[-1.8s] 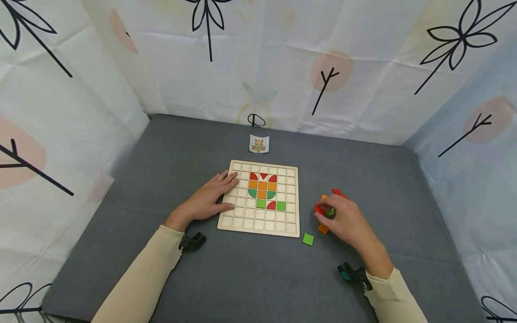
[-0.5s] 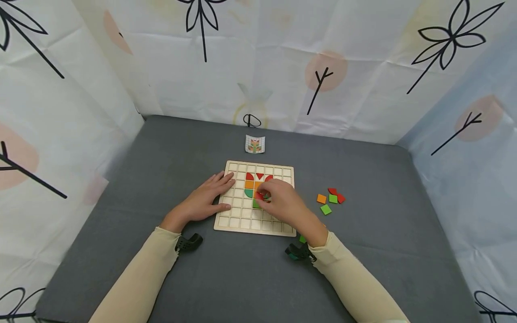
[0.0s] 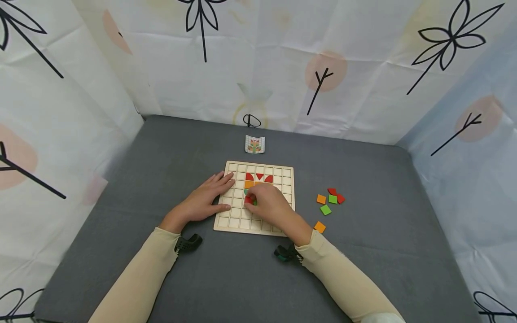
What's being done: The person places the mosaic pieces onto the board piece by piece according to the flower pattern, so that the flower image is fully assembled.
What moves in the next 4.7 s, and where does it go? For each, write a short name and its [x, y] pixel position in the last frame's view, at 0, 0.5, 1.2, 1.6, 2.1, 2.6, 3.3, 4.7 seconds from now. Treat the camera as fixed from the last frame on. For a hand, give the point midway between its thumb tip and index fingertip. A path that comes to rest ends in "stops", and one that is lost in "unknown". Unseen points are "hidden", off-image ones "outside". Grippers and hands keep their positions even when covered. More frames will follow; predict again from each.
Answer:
green square tile: [304, 239] [304, 239] [304, 239] [304, 239] [304, 239] [304, 238] [296, 221] [238, 200]
right hand: [245, 204] [243, 205] [266, 205] [297, 210] [306, 230] [303, 241] [293, 226] [233, 203]

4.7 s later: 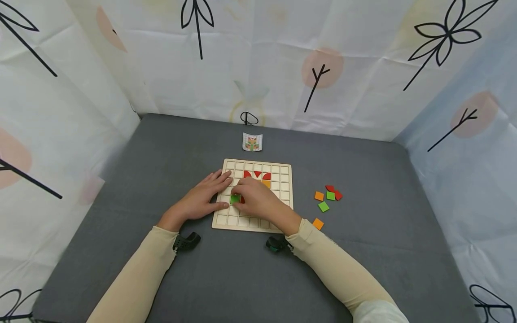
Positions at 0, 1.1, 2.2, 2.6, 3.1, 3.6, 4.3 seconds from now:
green square tile: [324, 206] [324, 206] [325, 206] [324, 205] [316, 202] [299, 202] [272, 206]
right hand: [231, 201] [314, 190] [327, 209] [327, 210] [319, 207] [299, 207] [272, 210]

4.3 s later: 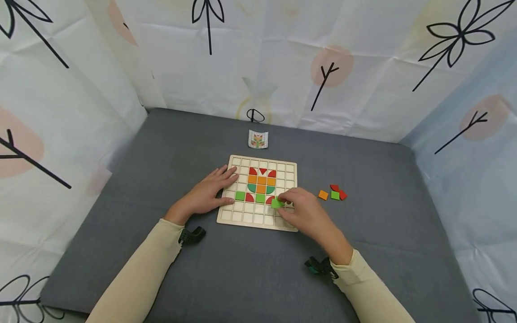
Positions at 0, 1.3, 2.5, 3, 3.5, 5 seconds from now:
green square tile: [276, 204] [259, 208] stops
orange square tile: [323, 195] [323, 195] hidden [323, 195] [322, 194] [277, 203]
right hand: [277, 208] [259, 212] [320, 190] [326, 194] [324, 197] [276, 209]

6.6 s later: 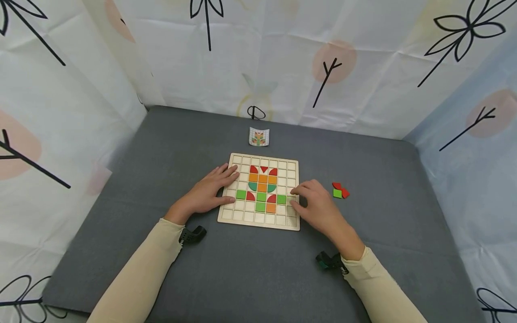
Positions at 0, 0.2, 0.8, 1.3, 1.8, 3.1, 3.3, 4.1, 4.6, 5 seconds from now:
red quarter-circle tile: [337, 186] [337, 186] [336, 185] [336, 185] [335, 183] [309, 191] [304, 195] [284, 209] stops
right hand: [290, 200] [307, 193] [336, 181] [336, 186] [333, 186] [307, 196] [300, 200] [281, 213] stops

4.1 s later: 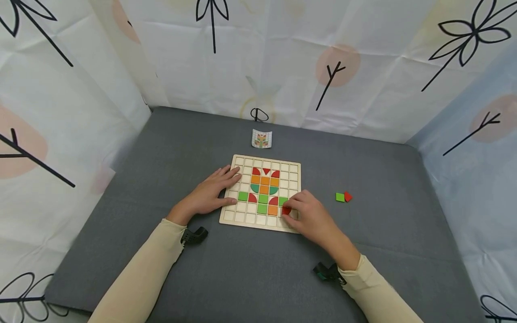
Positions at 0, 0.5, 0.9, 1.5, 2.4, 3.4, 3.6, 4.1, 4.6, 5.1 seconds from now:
red quarter-circle tile: [348, 197] [348, 197] [348, 197] [348, 197] hidden [348, 195] [347, 196] [348, 195] [338, 187] [318, 186]
right hand: [283, 215] [281, 216] [282, 215] [283, 214] [336, 188] [350, 198] [348, 199] [347, 199] [339, 191] [318, 189]

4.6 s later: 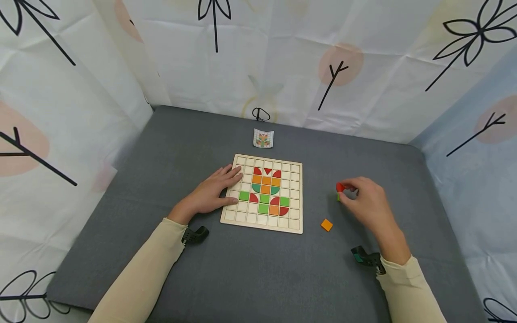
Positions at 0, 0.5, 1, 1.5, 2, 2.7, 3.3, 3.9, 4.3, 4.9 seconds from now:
red quarter-circle tile: [340, 188] [320, 186] [292, 191] [267, 198] [249, 203] [242, 205] stops
right hand: [341, 191] [319, 189] [291, 196] [265, 203] [247, 207] [241, 210] [239, 210] [251, 209] [282, 201] [325, 200]

